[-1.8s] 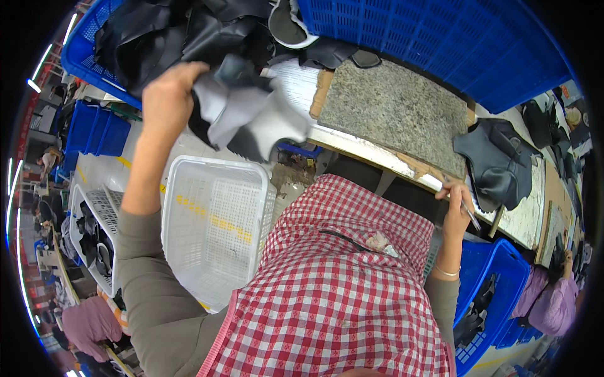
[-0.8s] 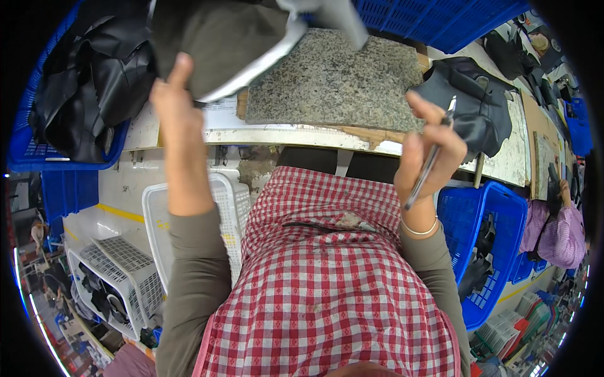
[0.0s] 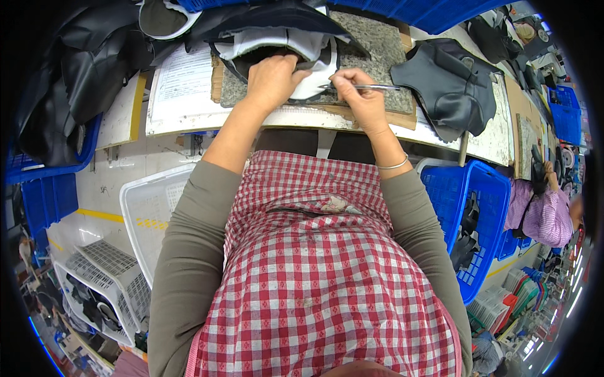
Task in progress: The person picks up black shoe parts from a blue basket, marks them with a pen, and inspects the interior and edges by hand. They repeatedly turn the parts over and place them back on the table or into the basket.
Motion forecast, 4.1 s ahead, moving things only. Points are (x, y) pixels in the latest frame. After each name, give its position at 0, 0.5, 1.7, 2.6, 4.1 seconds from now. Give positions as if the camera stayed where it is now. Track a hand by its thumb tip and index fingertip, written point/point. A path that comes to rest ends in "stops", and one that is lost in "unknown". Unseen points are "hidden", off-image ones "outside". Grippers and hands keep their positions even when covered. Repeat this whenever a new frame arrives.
ballpoint pen: (368, 87) (356, 85) (471, 142) (388, 113) (409, 109)
black shoe upper with white lining: (278, 49) (284, 53) (439, 48) (438, 59) (438, 59)
left hand: (309, 73)/(290, 69) (310, 70)/(291, 63) (448, 61)/(443, 62) unknown
right hand: (334, 81)/(332, 81) (323, 79)/(333, 83) (471, 130)/(471, 107) (375, 107)/(364, 97) (377, 80)/(372, 72)

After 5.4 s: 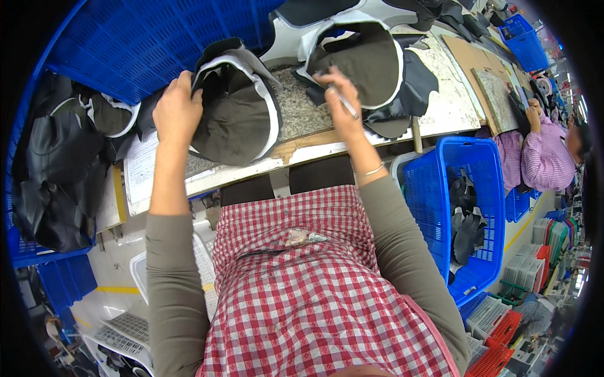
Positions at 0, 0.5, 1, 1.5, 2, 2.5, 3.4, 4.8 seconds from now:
ballpoint pen: (343, 102) (422, 133) (417, 119) (352, 117) (262, 134) (279, 118) (295, 109) (266, 139)
black shoe upper with white lining: (231, 106) (380, 61) (359, 72) stops
black shoe upper with white lining: (64, 146) (64, 146) (64, 146) (39, 152) (197, 128) (193, 121) (174, 121) (270, 98)
left hand: (198, 88)/(188, 70) (335, 31)/(349, 33) (148, 120)/(134, 103) unknown
right hand: (326, 90)/(324, 78) (425, 108)/(417, 98) (408, 98)/(415, 86) (341, 129)/(337, 117) (242, 136)/(235, 123) (246, 128)/(250, 134) (272, 108)/(276, 109) (251, 140)/(244, 132)

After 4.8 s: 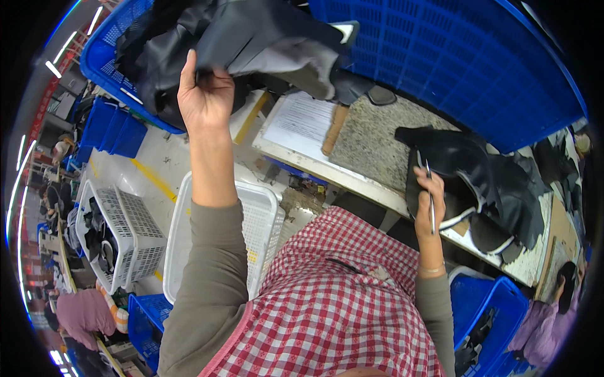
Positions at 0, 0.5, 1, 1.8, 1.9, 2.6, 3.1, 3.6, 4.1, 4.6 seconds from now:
ballpoint pen: (430, 198) (431, 185) (409, 188) (401, 170) (402, 169) (350, 172) (324, 148) (315, 154) (318, 156) (461, 198)
black shoe upper with white lining: (453, 174) (452, 159) stops
black shoe upper with white lining: (274, 45) (366, 132) (371, 121) (368, 125) (368, 125) (398, 124) stops
black shoe upper with white lining: hidden (200, 131) (200, 131) (200, 131) (200, 131) (200, 131) (218, 240) (228, 243) (192, 222) (369, 74)
left hand: (185, 58)/(195, 46) (358, 158)/(365, 135) (369, 154)/(363, 117) (366, 145)/(363, 129) (366, 145)/(363, 130) (269, 218)/(263, 210) (251, 238)/(244, 235) (236, 260)/(236, 260) (160, 238)/(155, 234) (395, 139)/(415, 127)
right hand: (421, 190)/(419, 179) (418, 168)/(426, 156) (391, 168)/(387, 166) (376, 158)/(384, 165) (376, 159)/(384, 166) (330, 158)/(327, 154) (306, 140)/(307, 134) (302, 151)/(300, 140) (300, 148)/(297, 135) (456, 184)/(454, 162)

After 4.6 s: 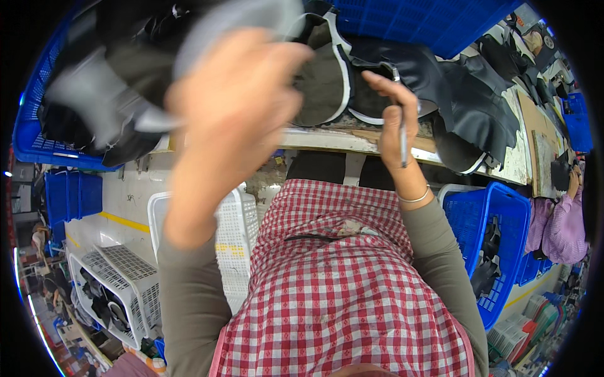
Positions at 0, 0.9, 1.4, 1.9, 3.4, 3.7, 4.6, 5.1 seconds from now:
ballpoint pen: (402, 123) (371, 102) (379, 97) hidden (516, 141) (467, 142) (369, 103) (366, 104)
black shoe upper with white lining: (323, 75) (323, 75) (256, 102) (267, 130) hidden hidden hidden hidden
black shoe upper with white lining: (203, 47) (287, 65) (284, 62) (259, 77) (482, 85) stops
black shoe upper with white lining: (132, 139) (132, 139) (132, 139) (132, 139) (132, 126) (179, 89) (282, 71) (282, 73)
left hand: (272, 95)/(282, 70) (322, 103)/(334, 84) (321, 107)/(332, 91) (246, 118)/(238, 111) (119, 151)/(109, 139) (125, 164)/(123, 152) (315, 101)/(309, 89) (315, 103)/(312, 90)
right hand: (387, 109)/(378, 82) (339, 95)/(351, 99) (345, 78)/(355, 63) (294, 83)/(323, 60) (519, 121)/(535, 131) (467, 96)/(478, 85) (336, 98)/(341, 101) (333, 103)/(346, 107)

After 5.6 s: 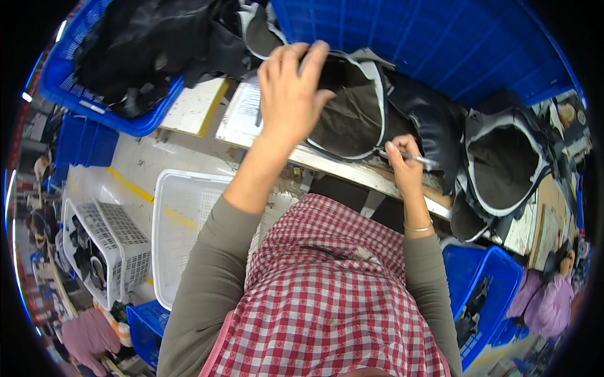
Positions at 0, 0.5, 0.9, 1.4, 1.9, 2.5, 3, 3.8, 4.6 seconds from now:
ballpoint pen: (411, 157) (390, 147) (389, 149) (402, 150) (376, 150) (375, 127) (362, 135) (384, 137) (344, 108)
black shoe upper with white lining: (342, 106) (395, 117) (383, 109) (378, 112) (397, 127) stops
black shoe upper with white lining: (193, 38) (193, 38) (189, 31) (188, 74) (264, 102) (288, 94) (286, 96) (278, 100) (294, 64)
left hand: (324, 95)/(322, 53) (355, 78)/(348, 54) (179, 25)/(163, 25) (157, 41)/(158, 37) (301, 149)/(292, 125) (321, 120)/(320, 111) (328, 128)/(322, 110) (267, 90)/(252, 49) (267, 54)/(267, 38)
right hand: (386, 144)/(388, 148) (374, 127)/(371, 114) (371, 133)/(370, 123) (384, 127)/(378, 116) (346, 137)/(340, 130) (344, 121)/(350, 122) (335, 127)/(347, 130) (354, 128)/(364, 136) (316, 98)/(316, 86)

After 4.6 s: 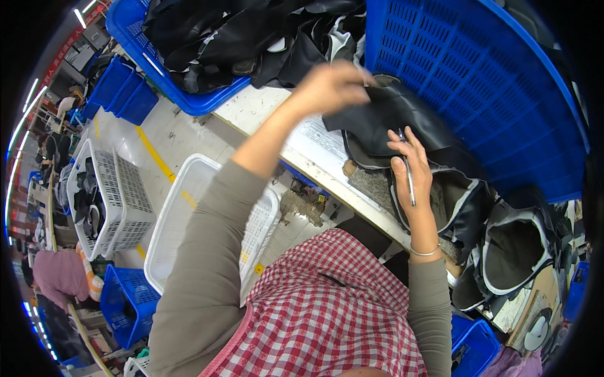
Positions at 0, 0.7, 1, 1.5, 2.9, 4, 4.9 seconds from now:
ballpoint pen: (408, 172) (391, 185) (382, 175) (454, 143) (406, 192) hidden hidden
black shoe upper with white lining: (389, 123) (416, 136) (416, 136) hidden hidden hidden hidden
black shoe upper with white lining: hidden (299, 122) (338, 109) (388, 122) (374, 139) (357, 113) (360, 119)
left hand: (352, 93)/(357, 77) (207, 71)/(207, 73) (287, 69)/(279, 76) (387, 167)/(387, 131) (394, 159)/(409, 122) (366, 145)/(374, 114) (368, 147)/(376, 115)
right hand: (388, 155)/(390, 143) (362, 196)/(377, 156) (355, 166)/(384, 145) (438, 138)/(447, 125) (384, 178)/(388, 185) (456, 265)/(455, 274) (462, 258)/(467, 248)

